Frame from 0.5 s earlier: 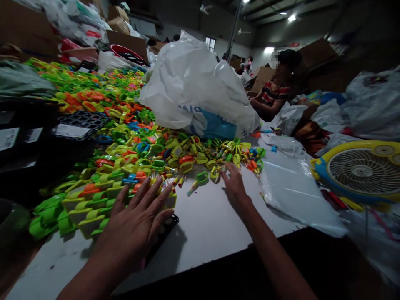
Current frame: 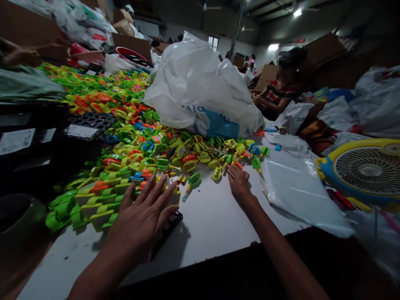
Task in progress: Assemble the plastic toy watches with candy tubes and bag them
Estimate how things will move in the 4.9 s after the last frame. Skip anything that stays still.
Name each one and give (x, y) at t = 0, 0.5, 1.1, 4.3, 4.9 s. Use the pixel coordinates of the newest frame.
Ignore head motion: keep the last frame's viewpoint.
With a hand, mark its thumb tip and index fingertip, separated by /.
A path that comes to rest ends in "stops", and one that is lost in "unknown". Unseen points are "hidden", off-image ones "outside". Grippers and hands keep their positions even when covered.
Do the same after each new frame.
yellow toy watch: (217, 174) (207, 183) (189, 216) hidden (164, 245)
orange toy watch: (238, 167) (235, 176) (235, 176) hidden (179, 226)
left hand: (175, 206)/(179, 183) (177, 207)/(178, 184) (165, 219)/(169, 193) (166, 216)/(166, 190) (171, 207)/(174, 186)
right hand: (232, 175)/(228, 166) (215, 179)/(209, 176) (178, 240)/(179, 230) unknown

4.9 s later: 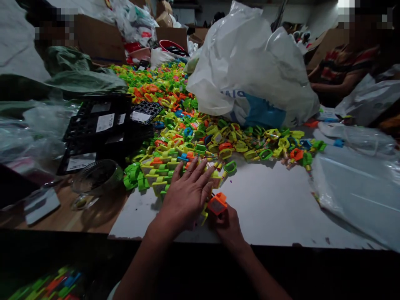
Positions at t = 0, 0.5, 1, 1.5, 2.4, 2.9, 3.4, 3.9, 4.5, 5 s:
pink toy watch: hidden hidden hidden hidden hidden (200, 173) (197, 172) (197, 172) (197, 172) (190, 172)
orange toy watch: (217, 204) (213, 217) (212, 213) (211, 210) (211, 210) (173, 200) (171, 202) (171, 202) (171, 202) (165, 203)
green toy watch: (231, 167) (231, 167) (230, 168) (238, 187) (220, 199) hidden hidden hidden hidden hidden
green toy watch: (266, 153) (266, 153) (266, 153) (266, 153) (266, 153) (266, 153) (266, 153) (251, 172) (229, 185) hidden
left hand: (214, 185)/(215, 167) (222, 196)/(221, 171) (217, 194)/(223, 174) (218, 192)/(222, 172) (217, 192)/(221, 171) (229, 188)/(230, 170) (224, 189)/(228, 174) (224, 189)/(227, 171) (222, 188)/(225, 170) (225, 195)/(228, 172)
right hand: (210, 214)/(210, 211) (206, 209)/(200, 208) (224, 182)/(225, 183) (226, 197)/(224, 195) (214, 205)/(212, 205) (212, 204)/(205, 198) (253, 163)/(252, 163) (255, 177)/(259, 180) (219, 202)/(216, 198) (213, 199)/(208, 199)

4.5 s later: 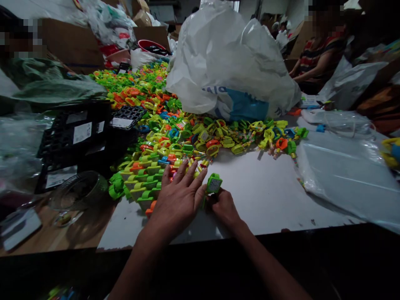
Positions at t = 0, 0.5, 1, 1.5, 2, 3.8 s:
pink toy watch: (174, 175) (168, 176) (186, 196) (195, 169) stops
orange toy watch: (151, 208) (146, 211) (158, 203) (169, 197) stops
black tray of toy watches: (160, 185) (154, 186) (167, 192) (178, 178) stops
clear plastic bag: (345, 179) (345, 179) (345, 179) (345, 179) (352, 169) (268, 177)
left hand: (205, 188)/(208, 169) (208, 194)/(210, 171) (209, 214)/(215, 193) (225, 209)/(224, 201) (223, 192)/(236, 173) (228, 151)/(234, 154)

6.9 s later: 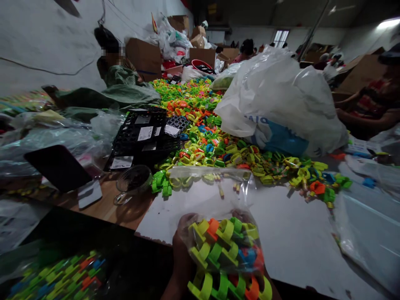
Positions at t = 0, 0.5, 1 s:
black tray of toy watches: (228, 260) (235, 261) (240, 277)
clear plastic bag: (219, 212) (225, 216) (229, 223)
left hand: (200, 225)/(198, 219) (203, 231)/(205, 230) (206, 270)/(212, 269)

